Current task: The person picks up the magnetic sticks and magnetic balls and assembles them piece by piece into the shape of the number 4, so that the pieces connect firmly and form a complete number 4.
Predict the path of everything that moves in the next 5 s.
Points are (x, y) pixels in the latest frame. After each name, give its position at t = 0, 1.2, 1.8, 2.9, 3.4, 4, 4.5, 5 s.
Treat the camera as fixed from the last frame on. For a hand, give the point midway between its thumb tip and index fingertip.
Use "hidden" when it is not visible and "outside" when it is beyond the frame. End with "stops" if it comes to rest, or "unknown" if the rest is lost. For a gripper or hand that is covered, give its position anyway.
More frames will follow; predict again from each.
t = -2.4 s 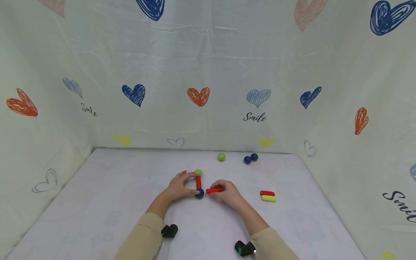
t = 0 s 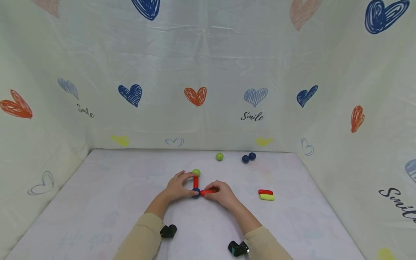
left hand: (195, 186) (195, 186) (195, 189) (201, 192) stops
right hand: (202, 195) (206, 195) (206, 195) (224, 174) (230, 163) (240, 159) stops

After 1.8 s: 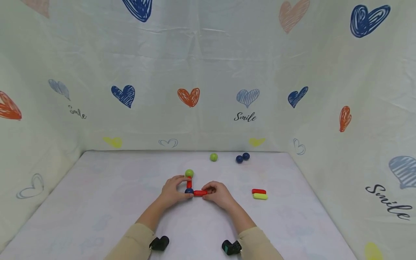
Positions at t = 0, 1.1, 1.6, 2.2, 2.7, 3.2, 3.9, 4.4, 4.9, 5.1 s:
dark blue magnetic ball: (239, 159) (239, 159) (239, 159) (240, 159) (239, 158) (240, 159) (238, 160) (235, 162) (232, 164) (231, 167)
right hand: (200, 195) (218, 174) (224, 163) (234, 159) (235, 159) (236, 160) (236, 162) (233, 164) (230, 167) (229, 169)

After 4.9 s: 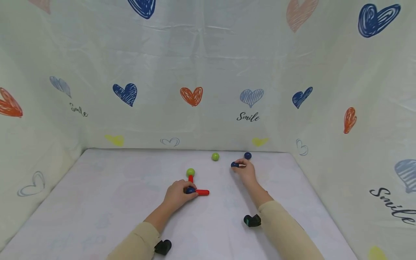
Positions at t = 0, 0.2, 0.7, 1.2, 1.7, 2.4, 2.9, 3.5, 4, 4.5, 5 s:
dark blue magnetic ball: (234, 165) (233, 167) (224, 175) (218, 182) (214, 189) (210, 194) stops
left hand: (194, 194) (194, 194) (194, 195) (191, 195) (190, 195) (190, 195) (190, 195) (190, 195) (191, 195) (189, 192) (189, 188)
right hand: (232, 167) (231, 169) (223, 177) (215, 184) (212, 190) (208, 197) (206, 196) (206, 195) (207, 194) (219, 191) (234, 186)

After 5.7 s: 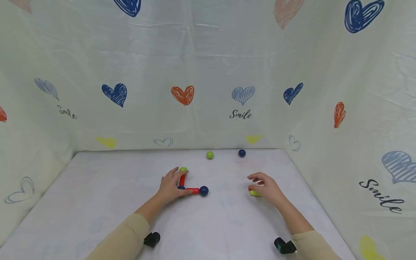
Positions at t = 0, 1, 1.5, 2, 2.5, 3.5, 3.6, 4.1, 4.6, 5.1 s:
red magnetic stick: hidden (255, 187) (255, 188) (255, 188) (254, 189) (253, 188) (251, 187) (244, 184) (237, 183) (231, 183)
right hand: (248, 183) (255, 190) (254, 191) (253, 192) (253, 193) (251, 191) (249, 190) (244, 186) (236, 184) (228, 185)

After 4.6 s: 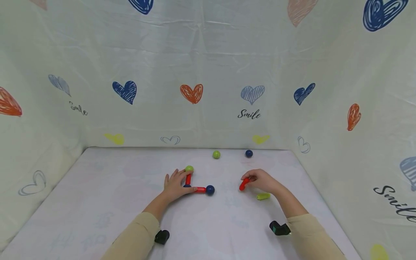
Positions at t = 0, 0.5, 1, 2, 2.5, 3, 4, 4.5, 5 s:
red magnetic stick: (244, 183) (238, 184) (230, 182) (220, 176) (215, 175) (213, 173) (212, 176) stops
right hand: (243, 184) (235, 185) (227, 181) (217, 175) (213, 173) (210, 171) (208, 175) stops

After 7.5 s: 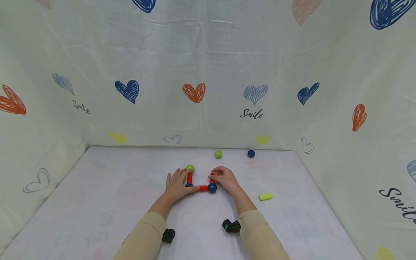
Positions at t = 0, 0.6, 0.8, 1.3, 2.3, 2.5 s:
right hand: (209, 176) (211, 167) (213, 163) (215, 157) stops

